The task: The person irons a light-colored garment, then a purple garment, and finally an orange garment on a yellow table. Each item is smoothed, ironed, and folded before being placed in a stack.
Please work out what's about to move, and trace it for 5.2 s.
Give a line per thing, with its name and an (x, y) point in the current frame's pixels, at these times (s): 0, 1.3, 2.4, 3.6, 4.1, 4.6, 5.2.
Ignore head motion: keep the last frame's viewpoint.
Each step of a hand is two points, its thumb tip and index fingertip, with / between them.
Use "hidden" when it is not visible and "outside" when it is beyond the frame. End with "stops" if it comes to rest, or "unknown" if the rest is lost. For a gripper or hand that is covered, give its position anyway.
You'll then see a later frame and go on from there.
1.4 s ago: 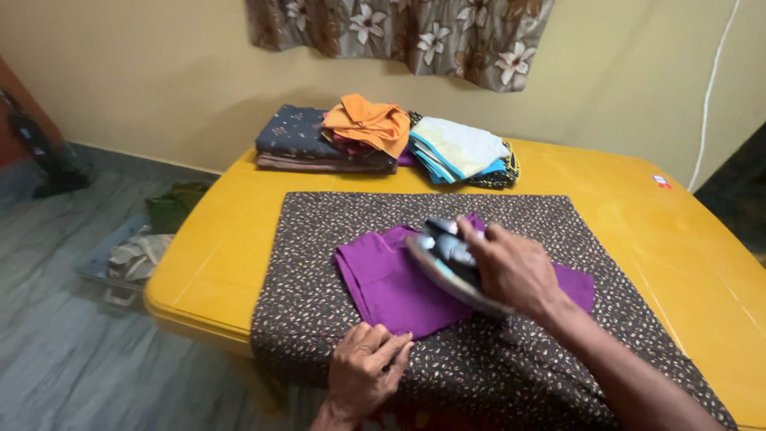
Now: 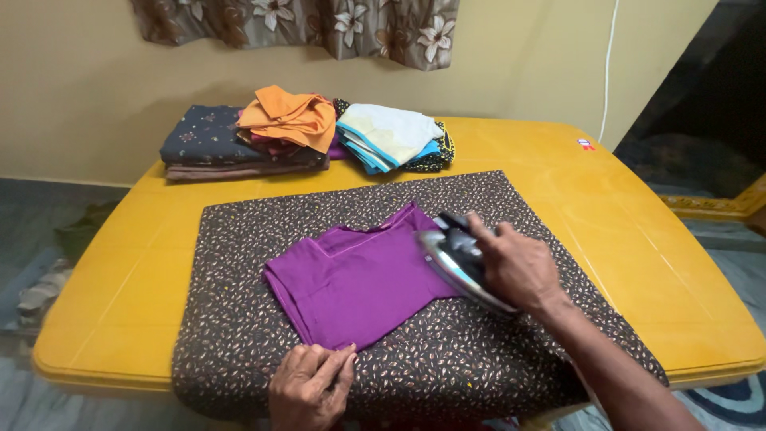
purple blouse: (371, 278) (371, 278) (371, 278) (393, 261) (385, 313) (399, 293) (389, 288)
black and silver clothes iron: (467, 266) (676, 243) (676, 244) (663, 253) stops
left hand: (350, 354)/(349, 342) (350, 353)/(348, 342) (344, 361)/(336, 327) (293, 309)/(293, 286) (230, 241)/(213, 212) (319, 228)/(314, 212) (387, 336)/(399, 304)
right hand: (482, 249)/(469, 215) (665, 266)/(705, 257) (667, 273)/(713, 262) (534, 250)/(522, 239) (569, 224)/(553, 222) (496, 228)/(495, 209) (470, 261)/(470, 229)

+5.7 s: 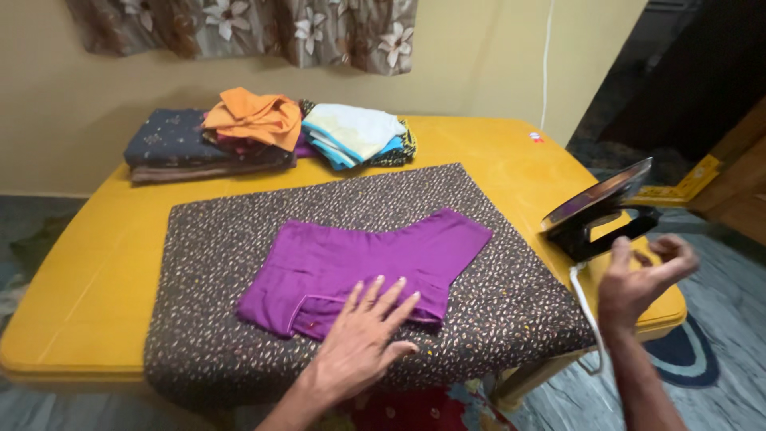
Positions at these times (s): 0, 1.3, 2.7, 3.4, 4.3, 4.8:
black and silver clothes iron: (598, 215) (426, 263) (474, 224) (412, 268) (298, 280) (340, 241)
left hand: (415, 346)/(414, 294) (433, 360)/(431, 320) (432, 359)/(432, 321) (381, 365)/(362, 317) (313, 342)/(298, 323) (308, 345)/(300, 323)
right hand: (618, 242)/(654, 240) (438, 246)/(425, 210) (488, 207)/(478, 185) (434, 248)/(417, 224) (318, 258)/(292, 233) (352, 215)/(335, 195)

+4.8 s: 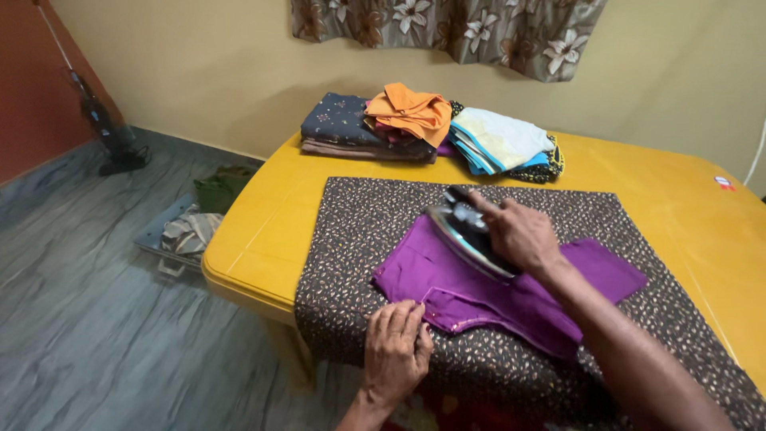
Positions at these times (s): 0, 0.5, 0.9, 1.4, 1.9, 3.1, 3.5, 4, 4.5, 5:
black and silver clothes iron: (472, 237) (479, 282) (580, 272) (537, 301) (618, 263) (498, 271) (423, 265) (508, 241) (568, 281) (605, 263)
left hand: (424, 327)/(419, 304) (423, 327)/(423, 300) (419, 324)/(420, 300) (415, 322)/(416, 298) (408, 323)/(412, 297) stops
right hand: (486, 215)/(472, 191) (509, 268)/(488, 229) (608, 256)/(598, 227) (569, 279)/(550, 247) (641, 245)/(623, 213) (526, 258)/(498, 225) (443, 250)/(422, 220) (523, 228)/(506, 199) (596, 266)/(581, 235) (635, 255)/(621, 228)

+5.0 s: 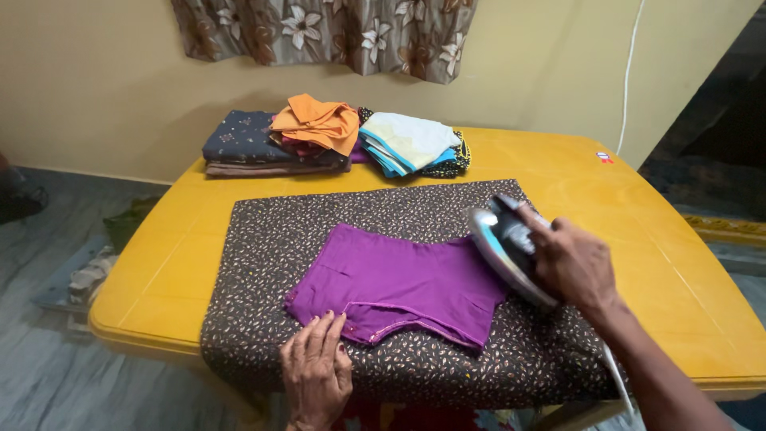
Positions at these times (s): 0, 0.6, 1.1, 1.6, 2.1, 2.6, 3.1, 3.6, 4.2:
black and silver clothes iron: (512, 249) (509, 244) (443, 291) (434, 319) (453, 308) (468, 300) (632, 224) (662, 223) (667, 235)
left hand: (337, 347)/(338, 314) (338, 346)/(340, 315) (331, 337)/(324, 310) (311, 323)/(312, 307) (311, 324)/(313, 302) (305, 327)/(312, 307) (307, 326)/(311, 306) (304, 330)/(314, 309) (309, 330)/(315, 311)
right hand: (535, 238)/(521, 215) (529, 232)/(514, 206) (471, 275)/(446, 247) (455, 300)/(425, 273) (483, 299)/(449, 266) (487, 288)/(462, 255) (650, 237)/(668, 219) (651, 255)/(695, 242) (656, 264)/(671, 258)

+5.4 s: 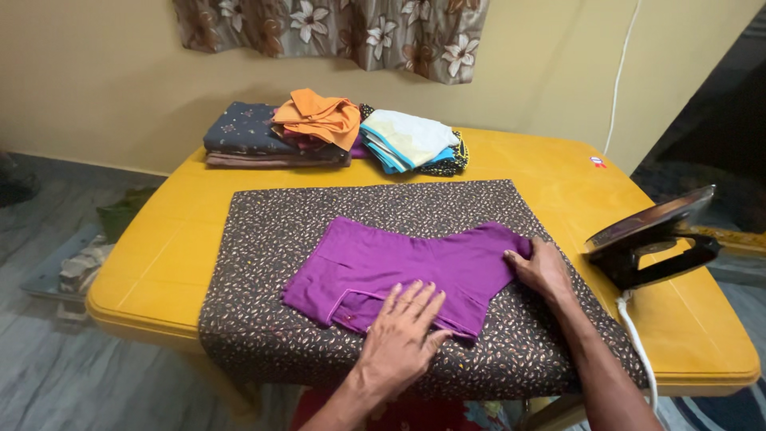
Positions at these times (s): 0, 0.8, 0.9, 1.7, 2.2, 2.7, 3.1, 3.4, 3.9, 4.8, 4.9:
purple blouse: (407, 266) (384, 276) (374, 273) (352, 265) (403, 291) (374, 269) (334, 263) (327, 255) (337, 251) (366, 262) (369, 259)
left hand: (446, 328)/(438, 291) (451, 350)/(447, 315) (449, 351)/(445, 320) (426, 280)/(437, 253) (416, 283)/(420, 250) (381, 340)/(372, 292) (360, 314)/(350, 287) (355, 310)/(347, 289) (349, 296)/(345, 273) (324, 227)/(294, 196) (312, 223)/(309, 202)
right hand: (505, 251)/(527, 250) (460, 229)/(453, 219) (418, 244)/(413, 238) (466, 295)/(458, 277) (453, 319)/(461, 280) (461, 263)/(452, 257) (343, 204)/(336, 202) (350, 248)/(336, 227) (370, 241)/(367, 228) (388, 239)/(379, 221) (389, 239)/(379, 220)

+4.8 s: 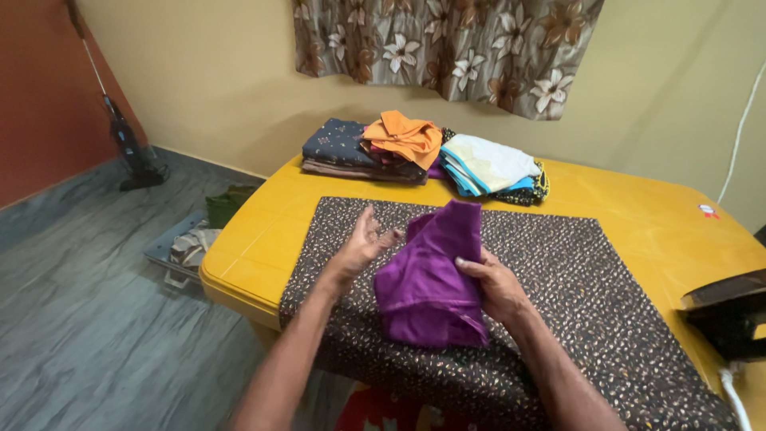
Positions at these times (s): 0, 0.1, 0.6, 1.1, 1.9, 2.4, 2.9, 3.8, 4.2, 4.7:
purple blouse: (433, 280) (437, 277) (475, 246) (527, 140) (466, 144) stops
stack of navy, brown and orange clothes: (369, 150) (369, 150) (369, 150) (369, 150) (369, 150) (369, 150) (369, 150) (367, 150) (361, 156) (338, 183)
left hand: (400, 240)/(374, 209) (389, 235)/(386, 216) (456, 238)/(451, 197) (499, 143)/(487, 125) (444, 173)/(439, 164) (272, 231)/(260, 219) (341, 163)/(326, 168) (305, 162)/(301, 152) (291, 158)/(289, 157) (270, 220)/(262, 207)
right hand: (458, 260)/(450, 243) (459, 260)/(451, 241) (497, 260)/(488, 238) (519, 278)/(502, 276) (519, 274)/(504, 270) (511, 279)/(497, 275) (508, 276)/(494, 273) (514, 294)/(505, 293) (510, 283)/(500, 285) (505, 278)/(496, 277)

